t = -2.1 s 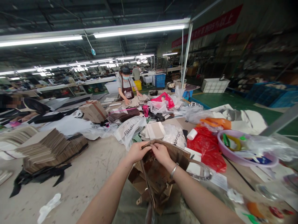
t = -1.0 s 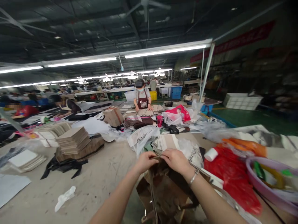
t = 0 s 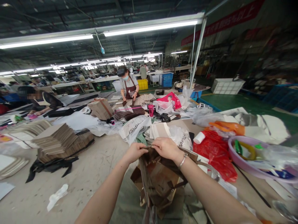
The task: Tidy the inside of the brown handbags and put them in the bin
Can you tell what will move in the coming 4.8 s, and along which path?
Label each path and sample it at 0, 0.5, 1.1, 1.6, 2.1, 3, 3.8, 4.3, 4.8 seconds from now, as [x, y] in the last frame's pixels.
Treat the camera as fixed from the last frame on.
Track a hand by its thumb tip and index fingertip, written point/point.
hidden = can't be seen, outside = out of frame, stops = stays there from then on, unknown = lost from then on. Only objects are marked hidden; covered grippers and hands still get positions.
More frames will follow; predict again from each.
left hand: [147, 151]/[146, 154] [150, 150]/[153, 149] [149, 151]/[153, 149] [149, 150]/[152, 151] [149, 151]/[151, 152] [144, 152]/[146, 152] [147, 151]/[149, 151] [148, 148]/[152, 147] [146, 148]/[147, 148]
right hand: [153, 146]/[153, 148] [158, 150]/[153, 142] [157, 147]/[156, 148] [157, 148]/[151, 146] [156, 147]/[153, 147] [155, 149]/[153, 149] [155, 148]/[153, 145] [154, 148]/[151, 143] [150, 148]/[146, 142]

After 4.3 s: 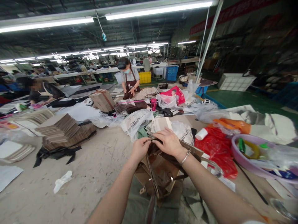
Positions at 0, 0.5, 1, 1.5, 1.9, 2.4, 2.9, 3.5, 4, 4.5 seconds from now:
brown handbag: [165, 167] [161, 165] [161, 166] [161, 160] [166, 160] [167, 161] [165, 164] [144, 172] [99, 179] [120, 183]
left hand: [149, 142]/[153, 141] [147, 142]/[148, 141] [150, 142]/[152, 135] [150, 135]/[150, 131] [151, 131]/[150, 131] [150, 131]/[150, 128] [149, 201]/[149, 184] [150, 186]/[151, 177] [52, 148]/[54, 135] [55, 157]/[55, 145]
right hand: [155, 142]/[152, 137] [151, 142]/[148, 136] [150, 146]/[149, 142] [150, 145]/[148, 137] [164, 157]/[159, 149] [192, 146]/[190, 148] [190, 163]/[188, 160] [150, 221]/[148, 179] [179, 193]/[173, 179] [151, 192]/[148, 186]

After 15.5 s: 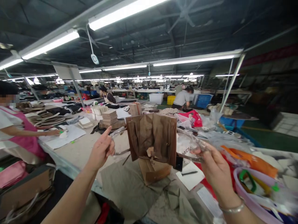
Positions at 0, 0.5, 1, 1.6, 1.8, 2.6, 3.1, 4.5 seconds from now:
brown handbag: [151, 138] [151, 149] [152, 149] [155, 149] [154, 150] [156, 149] stops
left hand: [111, 137]/[113, 128] [137, 148]/[137, 143] [147, 140]/[148, 136] [147, 141]/[149, 140] [148, 142]/[149, 140] [148, 140]/[149, 138] [148, 139]/[149, 139] [149, 135]/[150, 136]
right hand: [204, 153]/[202, 145] [152, 191]/[150, 185] [160, 151]/[161, 148] [159, 137]/[159, 136] [159, 137]/[160, 137] [160, 137]/[161, 139] [159, 135]/[162, 137] [162, 134]/[164, 136]

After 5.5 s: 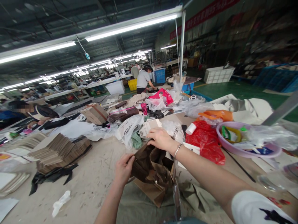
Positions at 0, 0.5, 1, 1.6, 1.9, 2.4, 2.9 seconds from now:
left hand: [134, 157]/[135, 157] [141, 151]/[140, 147] [141, 148]/[141, 151] [147, 145]/[147, 149] [146, 144]/[147, 146] [146, 145]/[148, 144] unknown
right hand: [148, 143]/[148, 139] [148, 142]/[149, 142] [149, 143]/[149, 143] [149, 144]/[148, 141] [155, 143]/[152, 131] [157, 139]/[152, 137] [157, 144]/[152, 131]

